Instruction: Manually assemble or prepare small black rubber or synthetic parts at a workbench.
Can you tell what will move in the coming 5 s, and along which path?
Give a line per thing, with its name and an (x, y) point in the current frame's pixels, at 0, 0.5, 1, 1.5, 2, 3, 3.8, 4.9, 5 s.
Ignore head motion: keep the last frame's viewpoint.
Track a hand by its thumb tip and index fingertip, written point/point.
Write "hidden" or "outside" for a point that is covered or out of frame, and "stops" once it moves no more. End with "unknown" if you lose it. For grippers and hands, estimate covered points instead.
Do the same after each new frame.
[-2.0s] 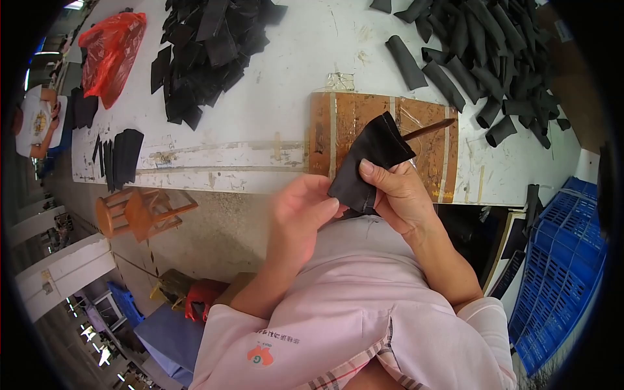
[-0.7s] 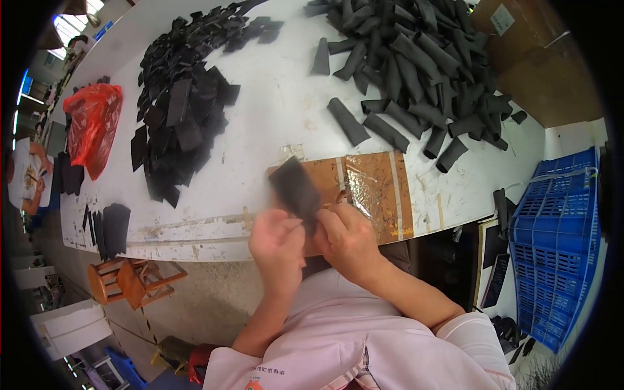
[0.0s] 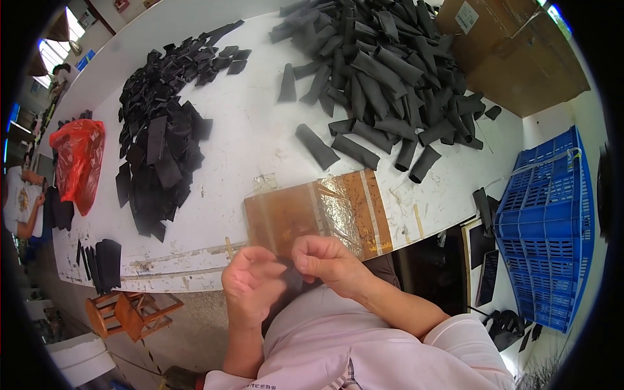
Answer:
black fabric sleeve: (291, 276) (297, 276) (299, 310) (274, 213) (315, 224) (308, 225) (292, 230) hidden hidden
left hand: (282, 283)/(270, 257) (293, 271)/(285, 263) (269, 307)/(297, 262) (251, 211)/(257, 191) (299, 229)/(292, 208) (337, 239)/(330, 229) (254, 232)/(265, 226) (187, 194)/(172, 189) (185, 195)/(172, 190)
right hand: (298, 258)/(299, 265) (300, 268)/(306, 266) (313, 264)/(324, 258) (289, 197)/(302, 218) (311, 207)/(317, 219) (310, 244)/(314, 227) (302, 242)/(320, 234) (332, 182)/(332, 189) (328, 192)/(331, 196)

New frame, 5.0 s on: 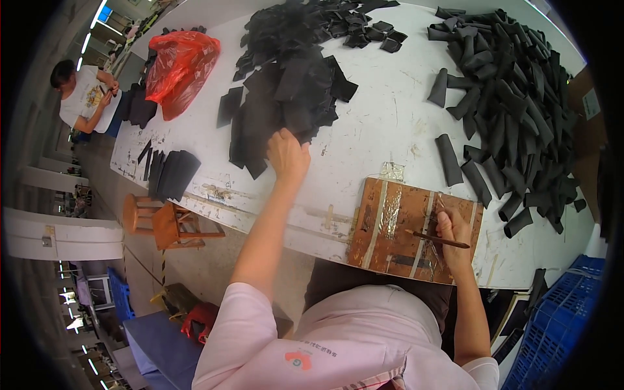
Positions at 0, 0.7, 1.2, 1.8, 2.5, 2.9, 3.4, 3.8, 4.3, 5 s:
stack of flat black fabric pieces: hidden (277, 136) (367, 189) (379, 197) stops
black fabric sleeve: hidden hidden hidden hidden hidden hidden (400, 244) (416, 213) (418, 229) (425, 267)
left hand: (299, 145)/(287, 134) (271, 146)/(269, 140) (353, 218)/(359, 206) (328, 350)/(339, 339) (351, 388)/(370, 383) (373, 233)/(380, 213) (391, 243)/(392, 238) (404, 252)/(404, 240) (398, 253)/(396, 232) (419, 258)/(423, 245)
right hand: (445, 209)/(441, 212) (435, 218)/(437, 223) (435, 217)/(438, 222) (426, 249)/(425, 251) (386, 259)/(386, 251) (404, 265)/(404, 261) (398, 265)/(405, 254) (423, 251)/(424, 246) (416, 255)/(415, 263) (438, 265)/(443, 268)

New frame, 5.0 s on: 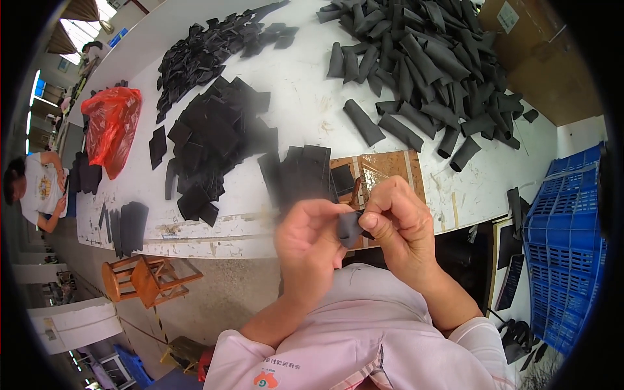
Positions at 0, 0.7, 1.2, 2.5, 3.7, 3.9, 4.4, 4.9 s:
black fabric sleeve: (350, 226) (337, 167) (365, 207) (361, 184) (364, 195) (368, 195) (343, 193) (342, 155)
left hand: (341, 220)/(338, 205) (318, 161)/(327, 140) (346, 195)/(348, 180) (346, 189)/(348, 175) (369, 199)/(370, 181) (363, 196)/(368, 183) (301, 191)/(313, 182) (292, 173)/(296, 168)
right hand: (364, 219)/(373, 221) (354, 155)/(358, 179) (357, 173)/(363, 188) (362, 165)/(361, 176) (358, 203)/(361, 196) (355, 208)/(359, 199) (348, 210)/(370, 203) (368, 178)/(377, 190)

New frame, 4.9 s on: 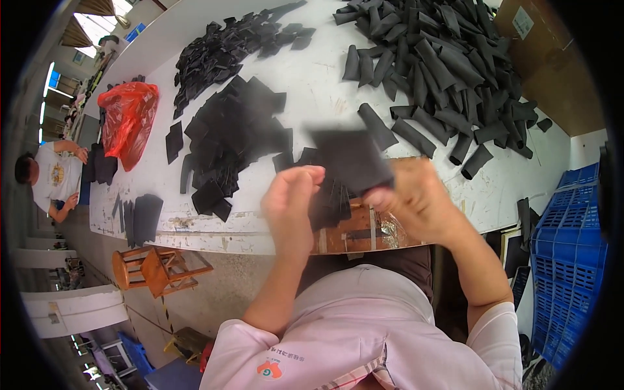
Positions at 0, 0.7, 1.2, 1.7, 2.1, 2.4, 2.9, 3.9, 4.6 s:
black fabric sleeve: hidden (289, 189) (340, 214) (344, 207) (344, 223) (339, 213) (333, 220) (338, 244) (345, 287)
left hand: (303, 175)/(307, 170) (275, 187)/(285, 181) (322, 234)/(330, 232) (328, 226)/(323, 222) (347, 235)/(345, 233) (332, 222)/(329, 221) (323, 230)/(321, 221) (330, 242)/(333, 235) (325, 291)/(348, 263)
right hand: (375, 185)/(384, 196) (332, 242)/(338, 230) (337, 225)/(352, 229) (340, 234)/(349, 233) (346, 245)/(350, 226) (356, 223)/(352, 217) (345, 233)/(348, 236) (341, 242)/(349, 242) (350, 265)/(354, 261)

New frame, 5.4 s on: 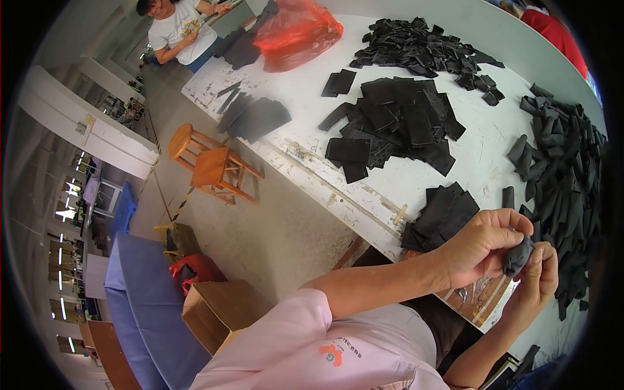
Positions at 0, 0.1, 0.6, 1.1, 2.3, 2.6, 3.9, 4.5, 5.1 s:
black fabric sleeve: (517, 256) (514, 251) (525, 243) (543, 233) (526, 234) (524, 253) (521, 286) (526, 265) (514, 260)
left hand: (519, 236)/(525, 234) (516, 229)/(522, 226) (515, 231)/(515, 227) (524, 229)/(525, 217) (508, 234)/(508, 225) (513, 239)/(517, 236) (511, 258)/(515, 256) (508, 239)/(515, 237) (496, 245)/(503, 240)
right hand: (539, 249)/(529, 263) (539, 245)/(529, 255) (525, 246)/(523, 233) (534, 238)/(525, 233) (499, 221)/(493, 218) (523, 246)/(522, 239) (516, 275)/(513, 262) (524, 268)/(522, 257) (510, 260)/(510, 252)

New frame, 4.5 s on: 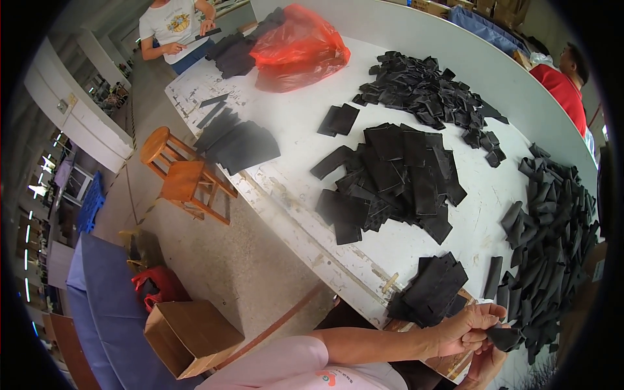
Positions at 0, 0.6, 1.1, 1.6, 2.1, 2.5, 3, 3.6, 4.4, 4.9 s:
black fabric sleeve: (505, 338) (495, 333) (496, 344) (507, 327) (501, 354) (477, 342) (491, 334) (490, 335) (479, 320) hidden
left hand: (494, 318)/(501, 316) (481, 321)/(488, 315) (491, 339)/(495, 330) (491, 313)/(500, 307) (487, 350)/(503, 330) (473, 330)/(483, 322) (490, 335)/(498, 325) (487, 342)/(488, 334) (472, 307)/(478, 297) (425, 252)/(422, 247)
right hand: (503, 338)/(501, 326) (492, 334)/(492, 323) (499, 325)/(490, 331) (499, 330)/(503, 318) (501, 324)/(492, 332) (494, 326)/(480, 334) (496, 331)/(496, 322) (469, 336)/(475, 329) (470, 337)/(475, 340) (458, 348)/(446, 351)

